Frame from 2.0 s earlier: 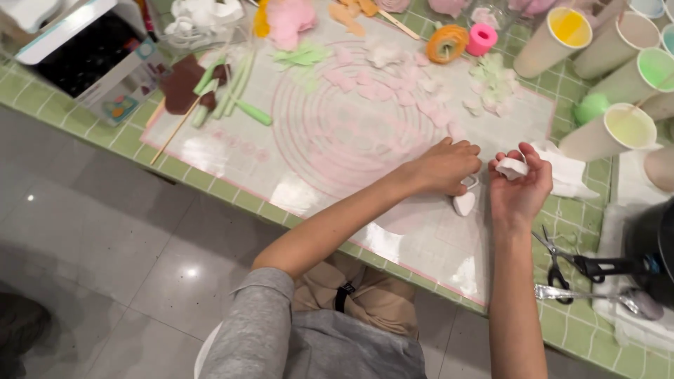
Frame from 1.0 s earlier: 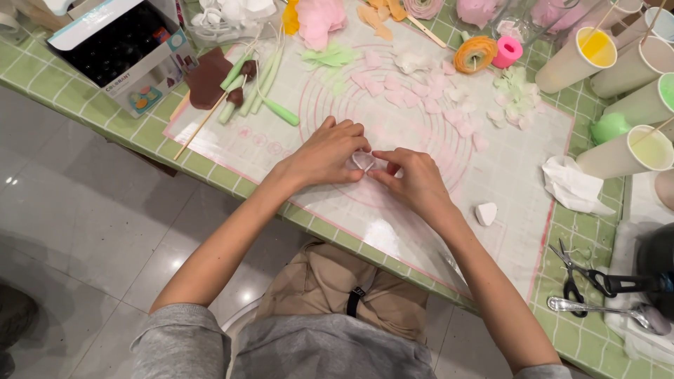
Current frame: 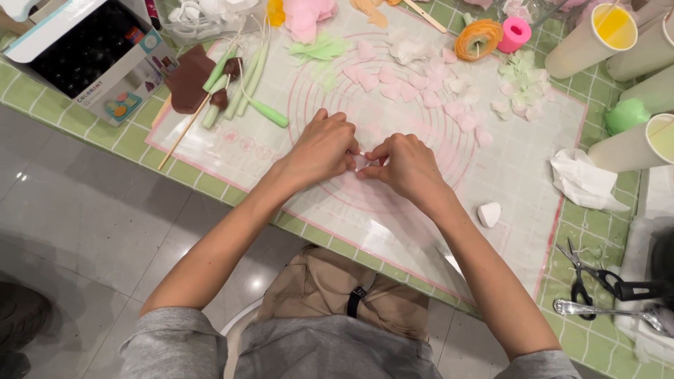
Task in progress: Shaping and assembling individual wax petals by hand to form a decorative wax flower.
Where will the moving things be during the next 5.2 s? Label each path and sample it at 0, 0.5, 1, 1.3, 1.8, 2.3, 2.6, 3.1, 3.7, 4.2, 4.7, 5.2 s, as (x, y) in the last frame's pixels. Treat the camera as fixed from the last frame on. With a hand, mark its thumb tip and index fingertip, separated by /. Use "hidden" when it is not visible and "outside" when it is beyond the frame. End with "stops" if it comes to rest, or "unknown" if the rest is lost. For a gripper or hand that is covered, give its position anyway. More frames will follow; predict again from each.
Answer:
white petal-shaped outline cutter: (360, 161) (358, 163) (358, 157) (358, 159) (361, 165) (361, 164) (360, 164) (362, 162) (359, 154) (411, 146) (441, 172) (464, 177)
thin pale pink wax petal: hidden hidden hidden hidden hidden hidden hidden hidden hidden (411, 146) (443, 174) (466, 184)
left hand: (348, 163)/(353, 153) (351, 164)/(348, 158) (351, 162)/(350, 146) (350, 159)/(351, 149) (353, 174)/(362, 160) (353, 184)/(366, 165) (351, 181)/(361, 164) (346, 176)/(348, 168) (350, 167)/(356, 163) (414, 151)/(420, 146) (448, 175)/(450, 174) (463, 174)/(473, 172)
right hand: (362, 177)/(371, 159) (362, 177)/(370, 163) (362, 172)/(371, 158) (363, 174)/(370, 156) (377, 194)/(380, 160) (377, 200)/(380, 162) (377, 198)/(380, 161) (377, 197)/(380, 162) (378, 197)/(381, 161) (420, 169)/(428, 142) (451, 186)/(457, 174) (470, 190)/(465, 184)

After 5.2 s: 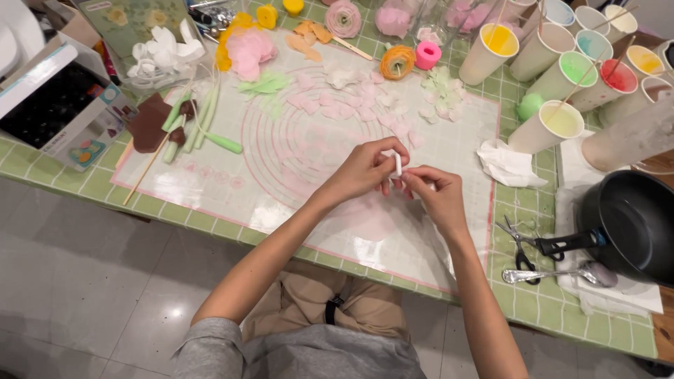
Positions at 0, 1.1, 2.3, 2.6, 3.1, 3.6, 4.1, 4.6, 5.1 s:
white petal-shaped outline cutter: (397, 164) hidden hidden (437, 169) hidden hidden hidden (444, 166) hidden
white silicone petal press, flat-backed half: (429, 201) (429, 201) (429, 201) (429, 201) (448, 162) (453, 164) (455, 169) (434, 175) (442, 181)
white silicone petal press, cupped half: hidden (444, 172) (447, 177) (479, 182) (465, 176) (458, 177) (456, 179) (436, 185) (442, 188)
thin pale pink wax petal: (401, 171) (443, 169) (448, 174) (479, 180) (466, 174) hidden hidden hidden hidden
left hand: (395, 162)/(403, 159) (440, 167)/(437, 166) (446, 164)/(437, 156) (442, 176)/(444, 167) (447, 181)/(454, 147) (454, 180)/(449, 154) (448, 180)/(449, 165) (436, 180)/(432, 176) (439, 180)/(437, 181)
right hand: (407, 176)/(403, 171) (452, 168)/(434, 153) (464, 173)/(449, 157) (497, 182)/(483, 168) (483, 180)/(473, 166) (473, 174)/(454, 157) (458, 182)/(462, 160) (436, 184)/(435, 180) (452, 183)/(449, 187)

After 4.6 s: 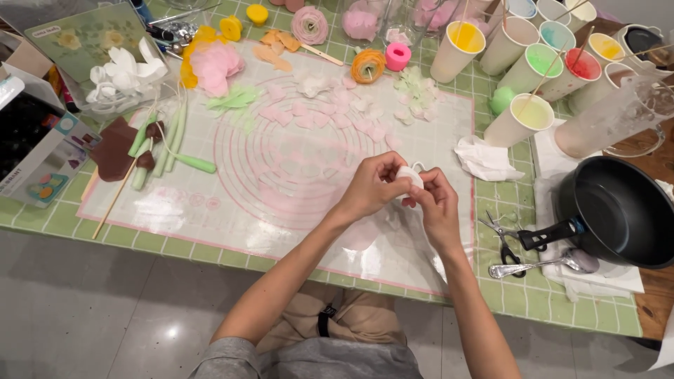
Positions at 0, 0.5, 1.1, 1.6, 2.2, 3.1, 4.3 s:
white silicone petal press, flat-backed half: (409, 178) (417, 182) (417, 183) (419, 182) (420, 183) (419, 185) (401, 213)
white silicone petal press, cupped half: (413, 186) (419, 189) (420, 189) (421, 188) (421, 190) (436, 195) (439, 205)
thin pale pink wax petal: hidden hidden hidden hidden hidden (430, 189) (410, 173)
left hand: (411, 182)/(408, 178) (415, 182)/(413, 183) (416, 185)/(417, 183) (415, 186)/(417, 181) (415, 181)/(417, 182) (419, 204)/(416, 180) (404, 172)/(396, 177)
right hand: (412, 186)/(412, 182) (428, 183)/(426, 187) (428, 185)/(429, 189) (427, 184)/(427, 190) (429, 184)/(431, 190) (448, 192)/(438, 186) (455, 200)/(445, 195)

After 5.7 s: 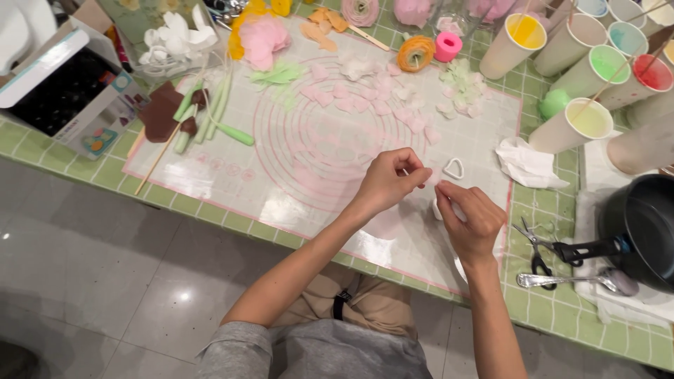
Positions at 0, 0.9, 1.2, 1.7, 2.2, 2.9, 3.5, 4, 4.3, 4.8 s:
white petal-shaped outline cutter: (454, 168) (454, 168) (456, 163) (389, 171) (305, 182) (341, 173) (346, 171) (355, 156) (360, 147) (355, 156)
white silicone petal press, cupped half: (458, 210) (502, 203) (508, 203) (498, 200) (401, 190) (382, 185) hidden hidden hidden hidden
left hand: (427, 171)/(419, 177) (369, 120)/(375, 110) (449, 177)/(453, 158) (409, 179)/(407, 156) (317, 195)/(303, 172) (351, 186)/(343, 161) (339, 174)/(340, 163) (344, 168)/(342, 163) (346, 165)/(345, 163) (341, 167)/(338, 162)
right hand: (442, 190)/(443, 184) (484, 180)/(484, 172) (490, 181)/(491, 170) (477, 180)/(477, 172) (379, 181)/(376, 171) (359, 182)/(359, 166) (351, 182)/(360, 170) (355, 178)/(354, 175) stops

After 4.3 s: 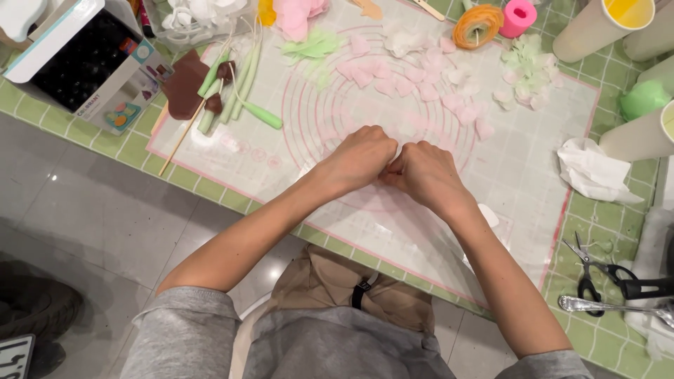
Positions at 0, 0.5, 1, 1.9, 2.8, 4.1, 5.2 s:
white petal-shaped outline cutter: (397, 153) (390, 160) (383, 168) (384, 172) hidden (407, 141) (515, 195)
thin pale pink wax petal: hidden hidden hidden hidden hidden (407, 137) (509, 190)
left hand: (379, 164)/(378, 161) (374, 164)/(371, 159) (370, 157)/(370, 152) (372, 176)/(382, 162) (371, 169)/(376, 167) (414, 150)/(406, 153) (507, 192)/(507, 186)
right hand: (386, 179)/(384, 175) (385, 178)/(386, 177) (383, 180)/(390, 172) (386, 194)/(392, 161) (390, 193)/(397, 163) (409, 185)/(418, 153) (514, 195)/(517, 180)

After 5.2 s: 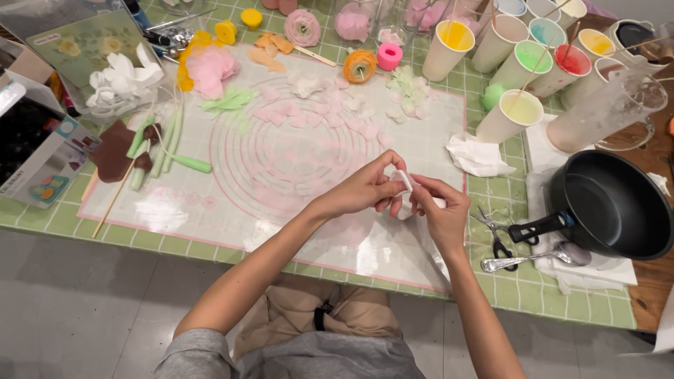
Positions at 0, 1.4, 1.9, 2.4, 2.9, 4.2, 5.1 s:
white silicone petal press, flat-backed half: (404, 211) hidden hidden hidden (412, 178) (413, 183) (407, 195)
white silicone petal press, cupped half: (438, 202) (421, 204) (425, 204) (448, 187) (433, 186) (416, 191) (410, 203)
thin pale pink wax petal: (408, 183) (420, 202) (424, 202) (448, 185) (433, 184) hidden hidden
left hand: (404, 183)/(403, 179) (418, 201)/(410, 194) (421, 199)/(418, 191) (409, 210)/(408, 194) (417, 195)/(420, 167) (414, 192)/(412, 181) (404, 195)/(404, 192)
right hand: (415, 187)/(413, 175) (456, 174)/(412, 180) (458, 171)/(420, 164) (466, 183)/(448, 176) (456, 183)/(431, 178) (419, 191)/(421, 170) (417, 197)/(411, 190)

